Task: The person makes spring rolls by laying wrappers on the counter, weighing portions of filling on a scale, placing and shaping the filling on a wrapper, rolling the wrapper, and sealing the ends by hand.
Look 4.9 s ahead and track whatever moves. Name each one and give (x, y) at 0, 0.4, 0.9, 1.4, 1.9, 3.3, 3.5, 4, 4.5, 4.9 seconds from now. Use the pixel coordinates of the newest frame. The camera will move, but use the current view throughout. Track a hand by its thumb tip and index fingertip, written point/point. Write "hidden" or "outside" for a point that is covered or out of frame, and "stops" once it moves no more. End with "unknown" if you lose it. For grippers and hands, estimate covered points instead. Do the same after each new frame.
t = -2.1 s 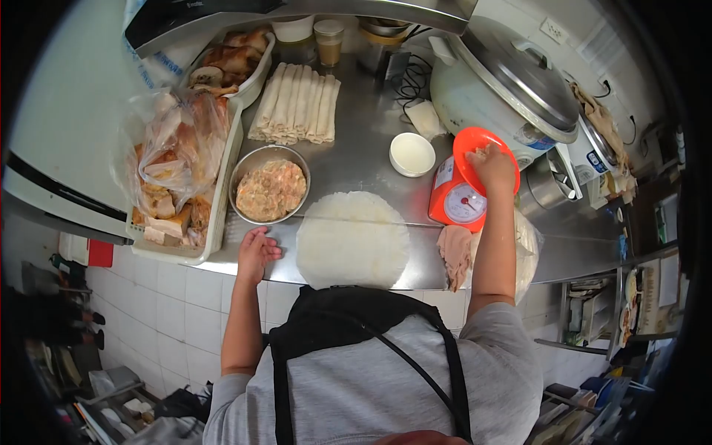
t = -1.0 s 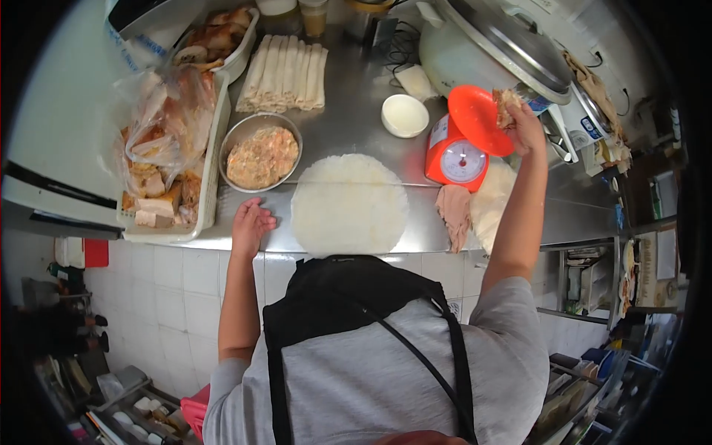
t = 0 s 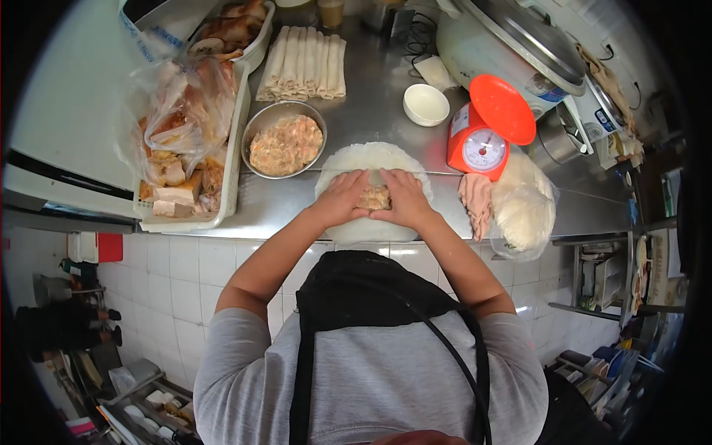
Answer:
portion of minced meat filling: (374, 198) (377, 199) (376, 200) (381, 197) (391, 201) (399, 200) (399, 201) (398, 202) (403, 202) (387, 199)
left hand: (363, 207)/(370, 179) (366, 204)/(374, 185) (365, 204)/(371, 183) (377, 205)/(380, 184) (385, 205)/(388, 193) (396, 205)/(400, 191) (397, 205)/(397, 198) (393, 203)/(396, 193) (401, 205)/(405, 194) (406, 207)/(410, 198)
right hand: (377, 205)/(380, 182) (381, 210)/(384, 189) (374, 206)/(375, 189) (380, 210)/(382, 192) (391, 214)/(394, 195) (405, 211)/(402, 193) (408, 207)/(408, 194) (400, 207)/(400, 193) (408, 212)/(409, 197) (413, 208)/(415, 196)

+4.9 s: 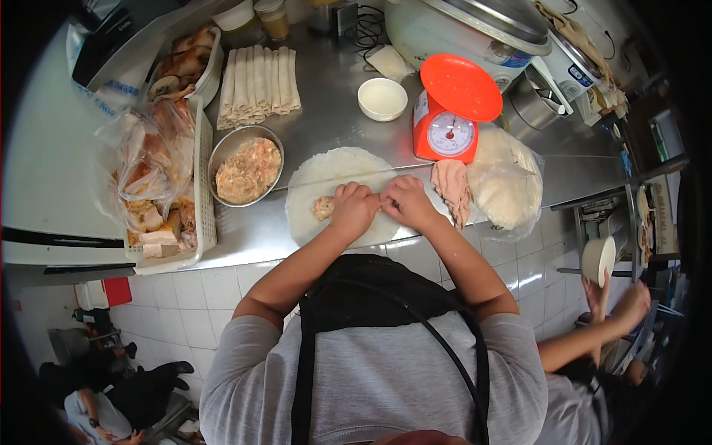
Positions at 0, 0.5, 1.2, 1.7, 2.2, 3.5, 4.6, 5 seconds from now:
portion of minced meat filling: (356, 205) (359, 205) (370, 204) (344, 207) (342, 206) (328, 209) stops
left hand: (377, 208)/(379, 199) (379, 210)/(382, 197) (358, 214)/(359, 199) (338, 215)/(336, 195) (337, 215)/(337, 198) (314, 217)/(312, 202) (301, 221)/(298, 208) (300, 222)/(298, 210)
right hand: (384, 209)/(384, 197) (391, 211)/(390, 198) (391, 210)/(387, 193) (350, 213)/(347, 197) (348, 212)/(346, 203) (325, 216)/(320, 203) (305, 220)/(304, 211) (307, 221)/(305, 210)

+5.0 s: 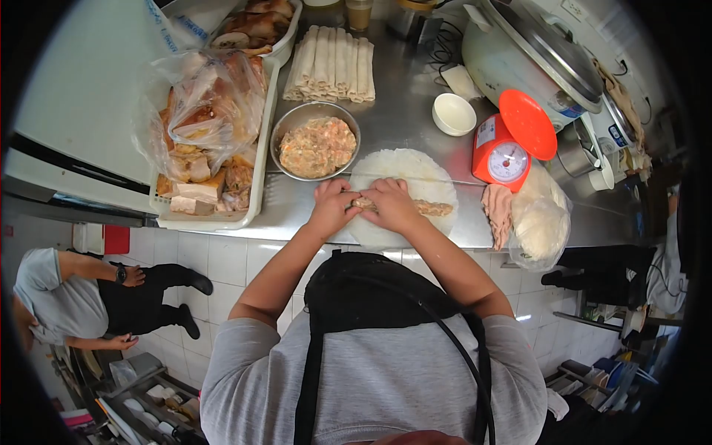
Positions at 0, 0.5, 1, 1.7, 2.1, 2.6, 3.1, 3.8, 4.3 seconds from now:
portion of minced meat filling: (389, 206) (388, 205) (399, 206) (413, 205) (415, 206) (405, 207) hidden hidden hidden
thin white spring roll wrapper: (403, 198) (403, 198) (403, 198) (403, 198) (403, 198) (409, 198) (408, 181) stops
left hand: (357, 211)/(359, 199) (362, 211)/(365, 197) (392, 212)/(395, 198) (409, 213)/(414, 200) (417, 216)/(421, 200) (380, 245)/(387, 233) (391, 176)/(381, 176) (391, 179)/(377, 174) (389, 179)/(377, 169)
right hand: (366, 211)/(367, 199) (381, 209)/(383, 199) (399, 212)/(400, 202) (416, 213)/(416, 203) (429, 216)/(429, 204) (441, 251)/(445, 217) (436, 194)/(440, 189) (408, 209)/(408, 199) (392, 211)/(393, 200)

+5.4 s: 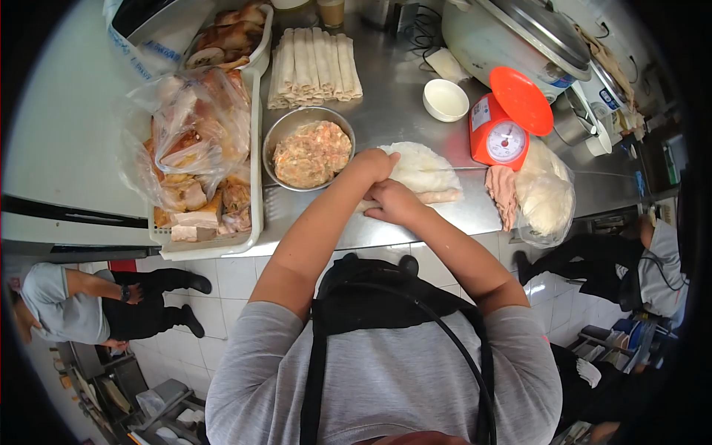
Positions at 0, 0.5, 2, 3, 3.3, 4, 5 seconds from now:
left hand: (398, 154)/(378, 169) (407, 161)/(378, 165) (402, 177)/(377, 166) (391, 213)/(392, 200) (374, 216)/(373, 200) (398, 200)/(400, 190) (387, 203)/(388, 188)
right hand: (368, 216)/(368, 200) (371, 216)/(372, 200) (448, 209)/(449, 195) (401, 213)/(401, 202) (437, 209)/(437, 195) (426, 200)/(428, 187) (429, 199)/(431, 188)

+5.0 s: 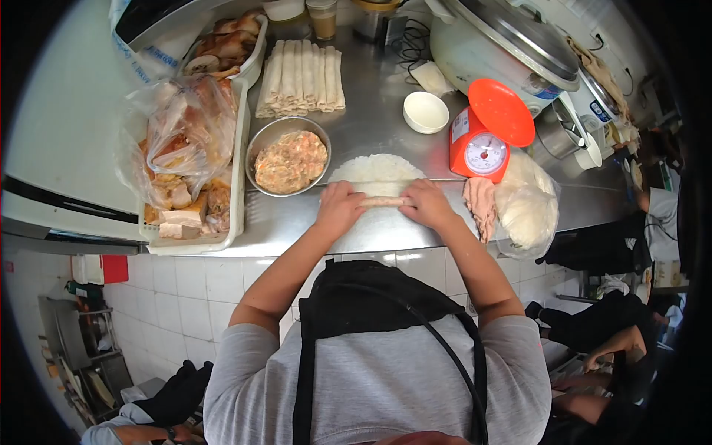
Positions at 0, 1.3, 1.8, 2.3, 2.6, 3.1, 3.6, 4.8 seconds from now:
thin white spring roll wrapper: (380, 190) (379, 183) (383, 179) (376, 175) stops
left hand: (361, 211)/(362, 197) (365, 200)/(367, 189) (360, 185)/(358, 182) (356, 175)/(352, 174) (379, 187)/(377, 173) (382, 189)/(380, 175) (382, 188)/(380, 176) (358, 189)/(349, 174)
right hand: (404, 209)/(406, 198) (387, 201)/(387, 186) (416, 186)/(417, 181) (399, 188)/(394, 174) (397, 187)/(393, 174) (440, 135)/(427, 123) (432, 167)/(410, 168) (399, 160)/(381, 161)

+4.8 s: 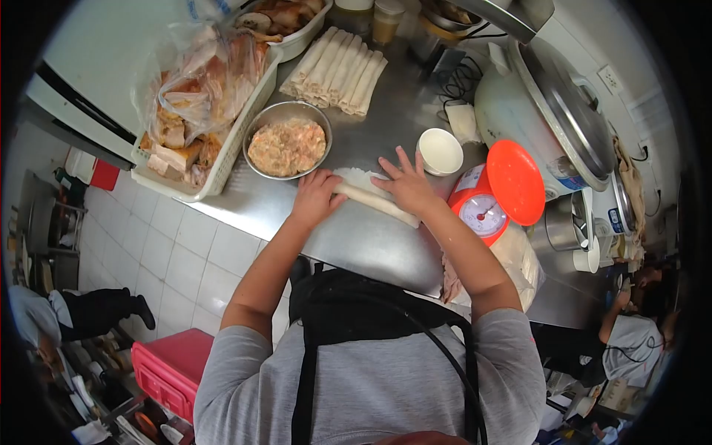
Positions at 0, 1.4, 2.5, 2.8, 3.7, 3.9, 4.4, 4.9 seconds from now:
left hand: (342, 199)/(339, 181) (332, 199)/(333, 181) (329, 198)/(330, 183) (325, 196)/(321, 178) (345, 205)/(349, 189) (355, 206)/(360, 192) (360, 189)/(364, 182) (363, 180)/(362, 174)
right hand: (394, 188)/(376, 181) (395, 175)/(381, 166) (413, 160)/(411, 141) (412, 163)/(401, 148) (369, 205)/(368, 186) (385, 216)/(387, 200) (397, 202)/(399, 196) (385, 194)/(388, 182)

